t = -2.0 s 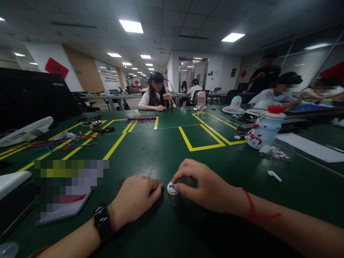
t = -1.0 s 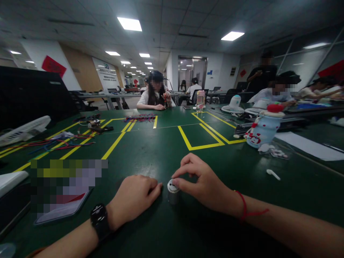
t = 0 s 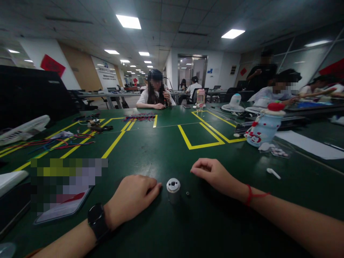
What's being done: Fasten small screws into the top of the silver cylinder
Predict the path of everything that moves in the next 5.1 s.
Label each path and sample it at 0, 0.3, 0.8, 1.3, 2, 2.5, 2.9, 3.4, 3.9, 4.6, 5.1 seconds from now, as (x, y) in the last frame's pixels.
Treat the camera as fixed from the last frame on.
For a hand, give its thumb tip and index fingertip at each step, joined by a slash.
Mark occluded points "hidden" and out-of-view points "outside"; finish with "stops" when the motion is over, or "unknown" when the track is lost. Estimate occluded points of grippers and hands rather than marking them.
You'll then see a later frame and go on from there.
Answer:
small dark metal screw: (188, 193) (182, 182) (173, 184) (173, 184) (185, 194) (188, 193) (187, 196) (172, 183) (173, 183) (173, 182) (182, 185)
right hand: (192, 171)/(192, 174) (185, 186)/(185, 185) (183, 168)/(181, 170) (189, 165)/(189, 176) (188, 197)/(185, 194) (190, 178)/(187, 177) (191, 199)/(188, 195) (174, 186)/(170, 182) (191, 166)/(189, 170) (176, 186)/(173, 180) (185, 186)/(183, 186)

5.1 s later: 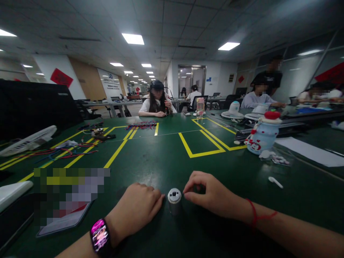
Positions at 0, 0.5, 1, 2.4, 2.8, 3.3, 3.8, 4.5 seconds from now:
small dark metal screw: (184, 194) (185, 203) (174, 193) (174, 193) (174, 193) (177, 185) (188, 201) (180, 183)
right hand: (187, 196)/(185, 195) (190, 204)/(186, 203) (189, 195)/(189, 192) (188, 177)/(190, 182) (183, 190)/(181, 187) (179, 187)/(178, 187) (190, 205)/(188, 199) (181, 187)/(179, 184)

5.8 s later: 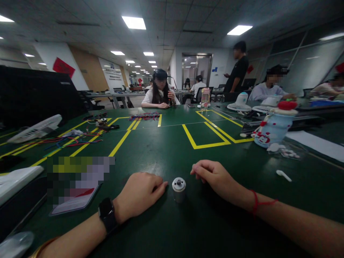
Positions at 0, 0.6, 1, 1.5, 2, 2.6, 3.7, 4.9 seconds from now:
small dark metal screw: (179, 183) (190, 191) stops
right hand: (193, 166)/(192, 175) (194, 195)/(190, 192) (195, 194)/(188, 187) (194, 192)/(190, 186) (193, 191)/(190, 187) (193, 190)/(189, 187) (193, 192)/(190, 188) (193, 195)/(190, 192)

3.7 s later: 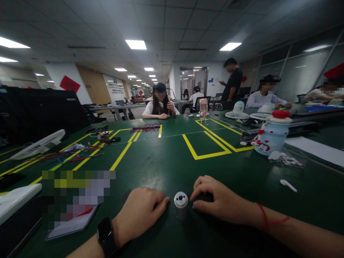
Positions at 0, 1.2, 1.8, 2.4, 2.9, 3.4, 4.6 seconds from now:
small dark metal screw: (193, 208) (192, 208) (178, 197) (181, 197) (181, 197) (181, 197) (193, 203)
right hand: (196, 207)/(192, 203) (196, 211)/(193, 207) (181, 200)/(177, 198) (192, 204)/(188, 203) unknown

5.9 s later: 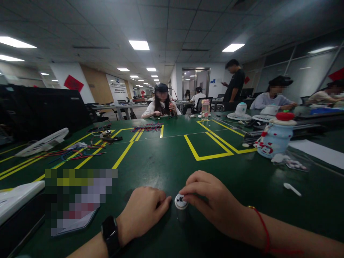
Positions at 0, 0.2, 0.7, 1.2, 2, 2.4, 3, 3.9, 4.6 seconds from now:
small dark metal screw: (181, 196) (180, 200) (181, 199) (182, 199) (182, 191) (194, 205) (197, 204) (180, 199) (182, 198)
right hand: (186, 196)/(181, 197) (184, 200)/(179, 203) (182, 202)/(174, 204) (201, 171)/(199, 175) (186, 193)/(182, 192) (197, 208)/(196, 206) (200, 203)/(197, 199) (185, 201)/(178, 201) (193, 190)/(188, 187)

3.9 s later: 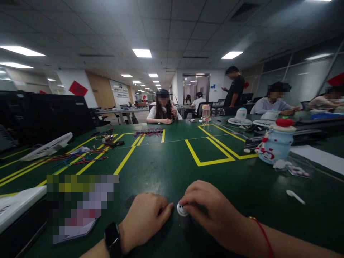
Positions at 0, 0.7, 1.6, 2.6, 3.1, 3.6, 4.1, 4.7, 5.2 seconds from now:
small dark metal screw: (182, 206) (184, 205) (184, 205) (197, 213) (197, 215) (198, 216) (198, 216) (182, 206) (184, 205)
right hand: (187, 208)/(180, 207) (195, 197)/(190, 194) (193, 196)/(189, 194) (201, 216)/(199, 214) (202, 219)/(199, 216) (203, 222)/(196, 211) (204, 208)/(201, 201) (184, 209)/(180, 207) (201, 192)/(197, 190)

